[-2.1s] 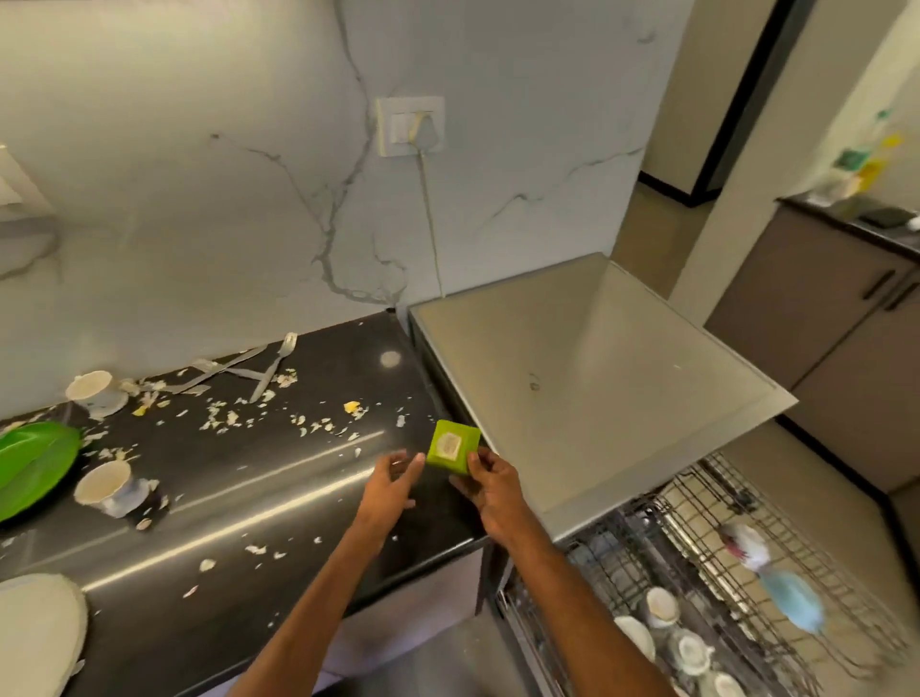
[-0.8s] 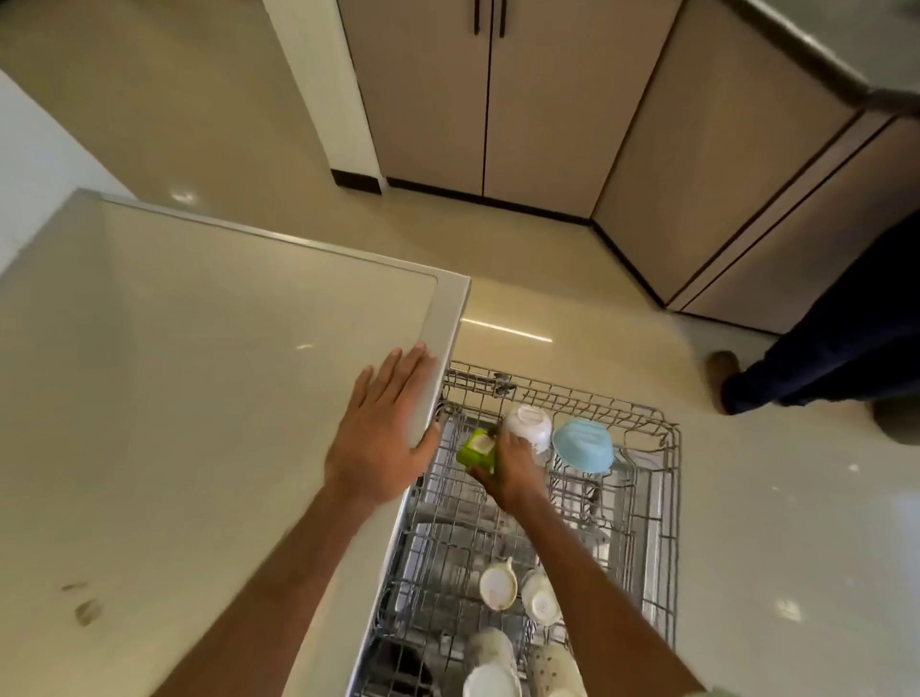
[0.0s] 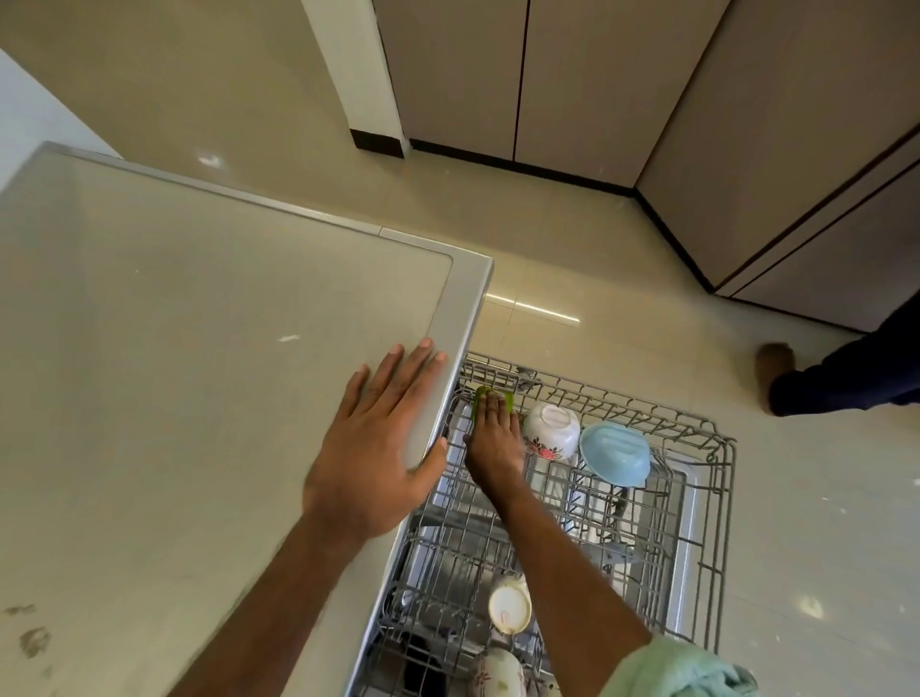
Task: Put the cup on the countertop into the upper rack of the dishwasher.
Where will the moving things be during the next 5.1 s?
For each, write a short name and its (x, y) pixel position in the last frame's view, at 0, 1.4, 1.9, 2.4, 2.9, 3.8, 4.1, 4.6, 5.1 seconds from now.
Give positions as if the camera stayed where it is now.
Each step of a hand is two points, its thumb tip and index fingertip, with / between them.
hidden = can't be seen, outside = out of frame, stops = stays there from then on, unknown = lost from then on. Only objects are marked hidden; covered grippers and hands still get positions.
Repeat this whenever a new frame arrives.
left hand: (443, 440)/(434, 352) outside unknown
right hand: (476, 433)/(488, 391) outside unknown

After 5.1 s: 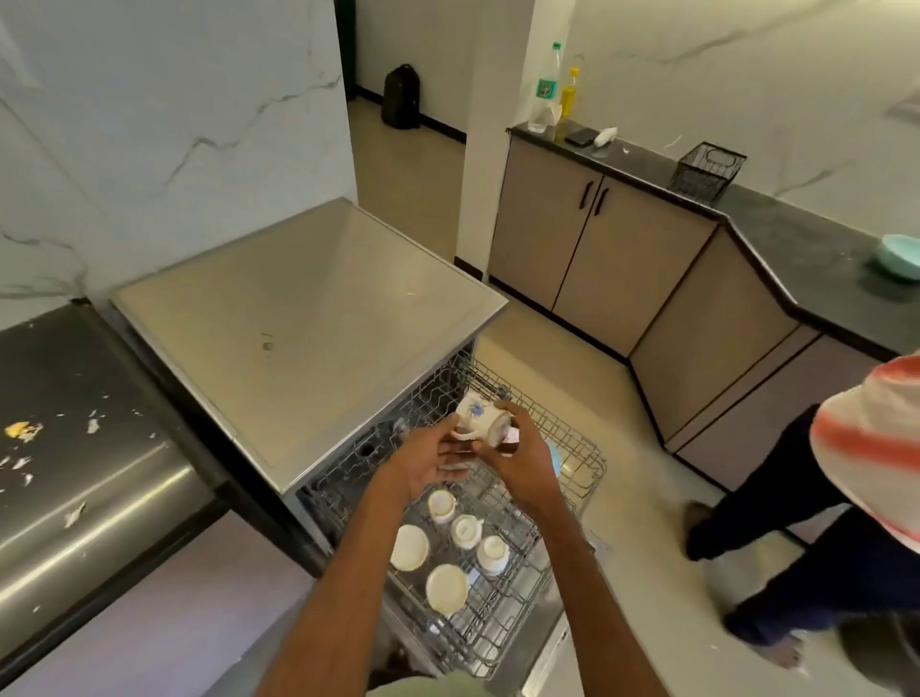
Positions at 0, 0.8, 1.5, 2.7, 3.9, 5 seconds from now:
white teacup with blue print: (482, 420) (452, 461) (415, 479) (417, 486) hidden hidden
left hand: (461, 419)/(471, 437) (385, 436)/(384, 376) (376, 426)/(386, 378) (375, 426)/(386, 378) (119, 576)/(89, 525) outside
right hand: (478, 450)/(496, 410) (440, 451)/(467, 446) (402, 474)/(429, 465) (424, 476)/(424, 467) (222, 477)/(230, 484) outside

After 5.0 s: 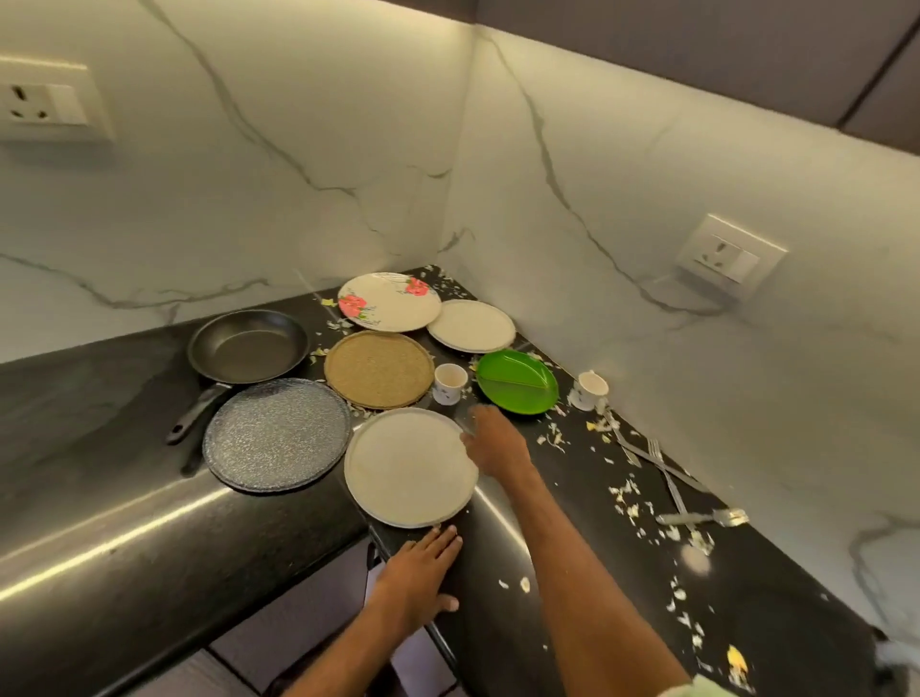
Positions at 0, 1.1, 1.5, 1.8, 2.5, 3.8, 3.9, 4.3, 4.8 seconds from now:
white teacup with blue print: (450, 382) (486, 426) (543, 613) outside hidden outside outside outside outside
left hand: (455, 596)/(461, 527) (460, 523)/(464, 506) (527, 603)/(550, 637) outside unknown
right hand: (462, 434)/(471, 412) (474, 446)/(493, 405) (512, 638)/(572, 604) outside unknown

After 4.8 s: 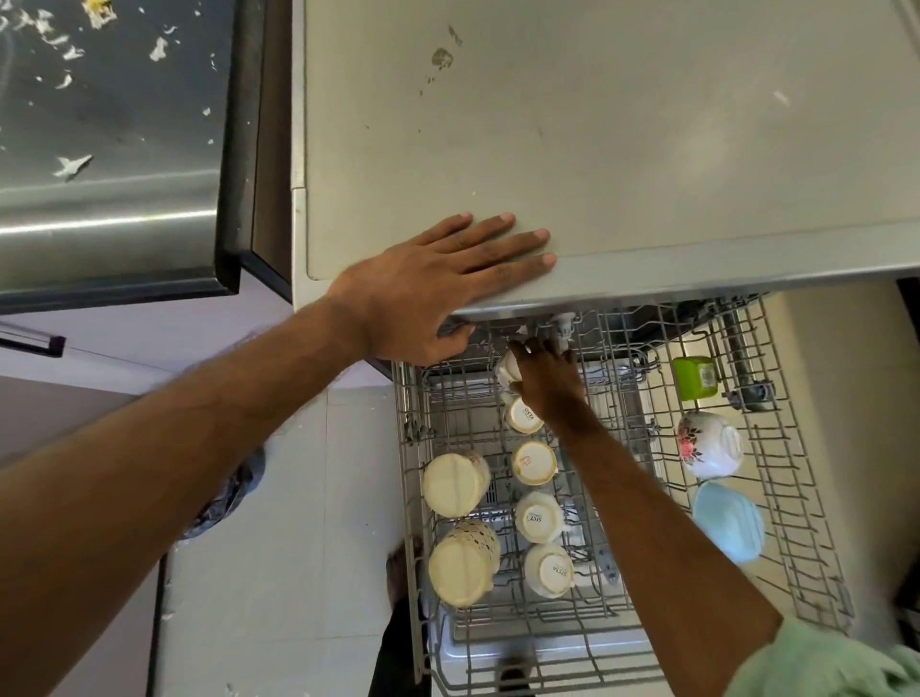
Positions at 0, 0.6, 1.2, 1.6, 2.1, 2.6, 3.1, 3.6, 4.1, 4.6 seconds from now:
left hand: (469, 326)/(542, 248) (471, 330)/(541, 251) (317, 431)/(346, 305) outside outside outside outside outside outside outside
right hand: (516, 388)/(514, 344) (541, 398)/(546, 339) (542, 377)/(546, 334) outside outside outside outside outside outside outside

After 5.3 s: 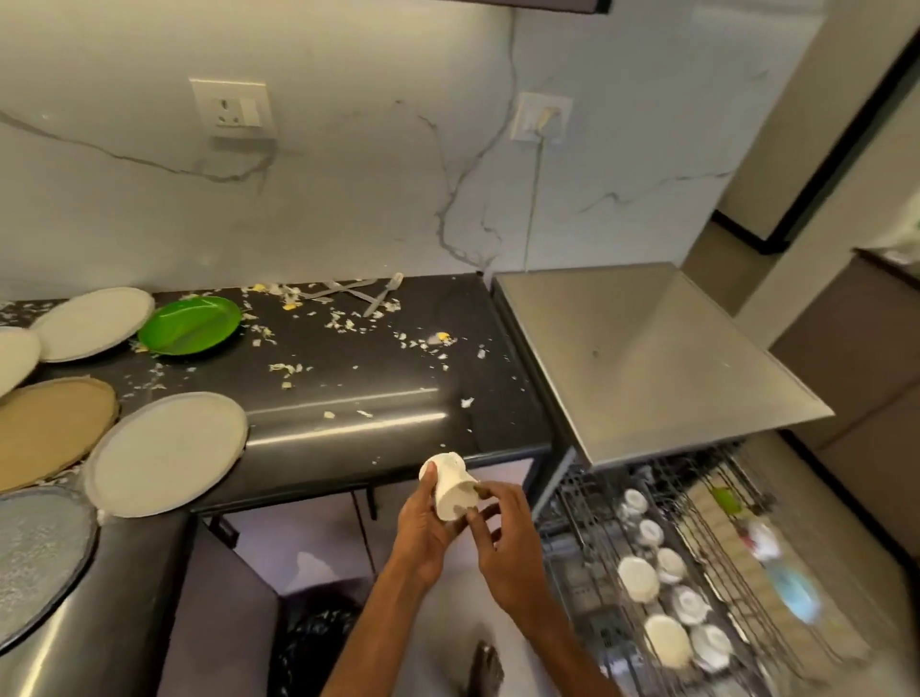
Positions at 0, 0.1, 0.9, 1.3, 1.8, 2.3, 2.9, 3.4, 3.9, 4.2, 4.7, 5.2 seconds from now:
white teacup with blue print: (450, 484) (474, 499) (760, 631) (786, 606) (736, 510) (635, 472) (617, 480) (616, 483) (617, 482) (621, 482) (630, 482) (630, 482)
left hand: (434, 470)/(455, 480) (458, 480)/(488, 492) (730, 584)/(751, 611) (762, 575)/(782, 604) (675, 471)/(683, 411) (647, 464)/(668, 416) (645, 463)/(666, 416) (645, 463)/(665, 415) (645, 462)/(665, 416) (646, 464)/(662, 416) (637, 464)/(666, 416) (739, 644)/(721, 597)
right hand: (468, 511)/(475, 487) (502, 518)/(510, 494) (766, 646)/(769, 601) (797, 627)/(791, 583) (735, 519)/(737, 494) (638, 479)/(636, 456) (622, 492)/(610, 465) (617, 492)/(611, 470) (622, 490)/(615, 466) (627, 490)/(620, 467) (680, 515)/(668, 486) (777, 641)/(757, 610)

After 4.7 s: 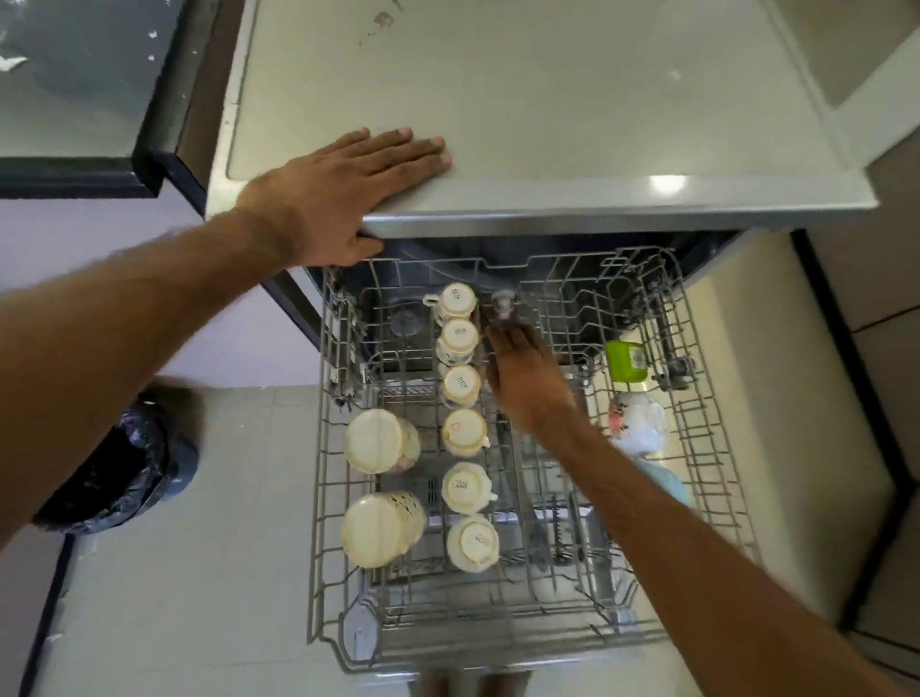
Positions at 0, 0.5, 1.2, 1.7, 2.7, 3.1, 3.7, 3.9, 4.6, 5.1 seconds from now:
grey wire upper dishwasher rack: (525, 446) (525, 446) (526, 471) (523, 465) (502, 296) (499, 250) (499, 248) (498, 249) (516, 293) (516, 293)
left hand: (377, 251)/(439, 146) (440, 569)/(435, 497) (455, 694)/(455, 645) (464, 616)/(447, 595) (434, 391)/(435, 350) (424, 337)/(435, 287) (419, 321)/(439, 274) (417, 320)/(438, 271) (422, 377)/(433, 317) (399, 570)/(406, 524)
right hand: (491, 362)/(493, 315) (536, 571)/(542, 518) (583, 662)/(594, 604) (577, 598)/(581, 571) (540, 373)/(549, 336) (526, 313)/(542, 271) (520, 300)/(541, 254) (518, 300)/(540, 251) (540, 357)/(570, 300) (576, 530)/(629, 448)

